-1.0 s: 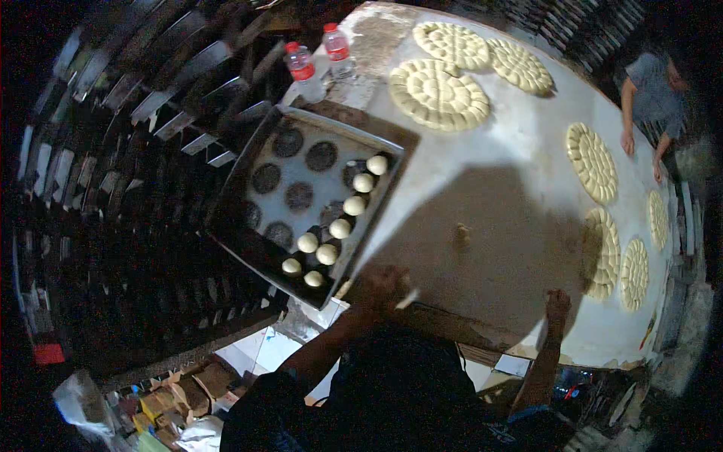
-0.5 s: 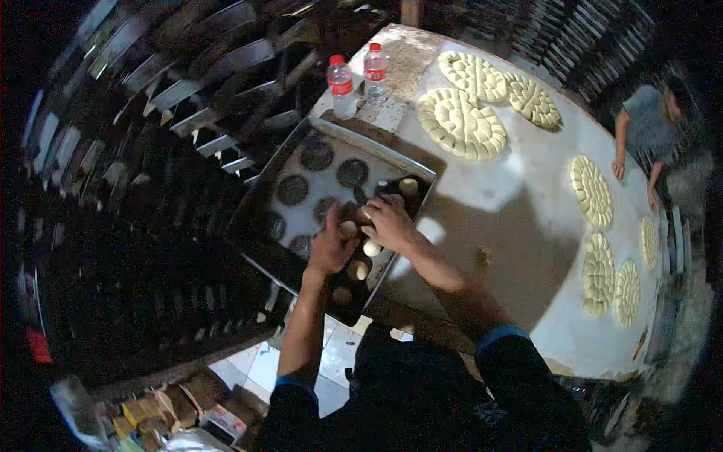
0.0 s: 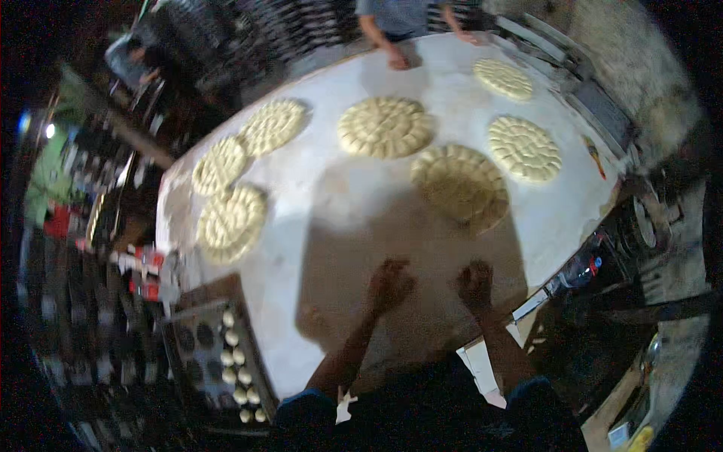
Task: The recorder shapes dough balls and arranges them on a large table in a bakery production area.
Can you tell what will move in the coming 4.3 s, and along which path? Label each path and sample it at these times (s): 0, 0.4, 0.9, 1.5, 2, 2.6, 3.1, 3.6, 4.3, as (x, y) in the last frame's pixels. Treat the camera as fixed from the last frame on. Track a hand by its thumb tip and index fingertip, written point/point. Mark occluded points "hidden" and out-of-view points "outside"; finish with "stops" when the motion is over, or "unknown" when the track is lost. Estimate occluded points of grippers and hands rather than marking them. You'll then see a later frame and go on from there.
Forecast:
round dough ball: hidden hidden (378, 301) (291, 353) (297, 361) (289, 327) (230, 355) (217, 344) hidden
round dough ball: hidden hidden (397, 292) (459, 292) (445, 266) (426, 236) (365, 289) (217, 324) (217, 324)
left hand: (414, 280)/(404, 262) (412, 163)/(397, 163) (391, 318)/(380, 301) (295, 352)/(292, 351) (304, 354)/(298, 349) (291, 322)/(286, 316) (224, 352)/(212, 343) (229, 351)/(203, 345) (439, 156)/(430, 148)
right hand: (460, 274)/(466, 272) (467, 273)/(474, 269) (401, 304)/(406, 293) (448, 293)/(453, 286) (440, 273)/(442, 263) (417, 240)/(424, 231) (354, 299)/(355, 286) (255, 337)/(248, 326) (467, 282)/(473, 277)

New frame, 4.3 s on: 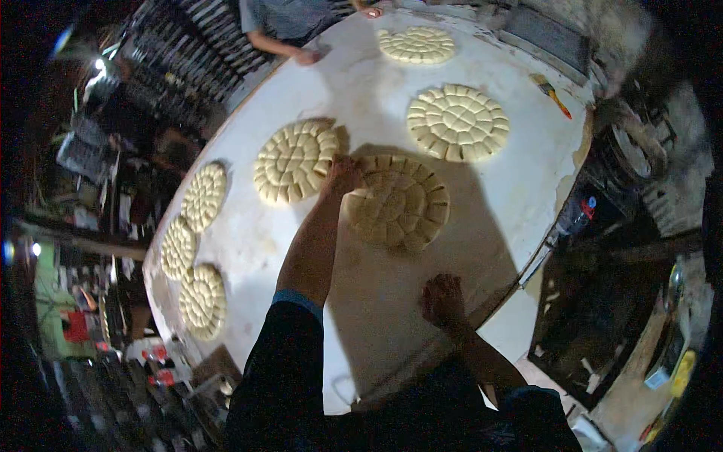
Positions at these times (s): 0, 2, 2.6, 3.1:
round dough ball: (357, 179) (284, 389) (296, 400) outside
round dough ball: hidden hidden (379, 287) (255, 443)
left hand: (360, 165)/(350, 158) (285, 386)/(281, 382) (302, 401)/(290, 393) outside
right hand: (425, 297)/(431, 289) (363, 306)/(359, 294) (368, 286)/(367, 278) (257, 444)/(244, 438)

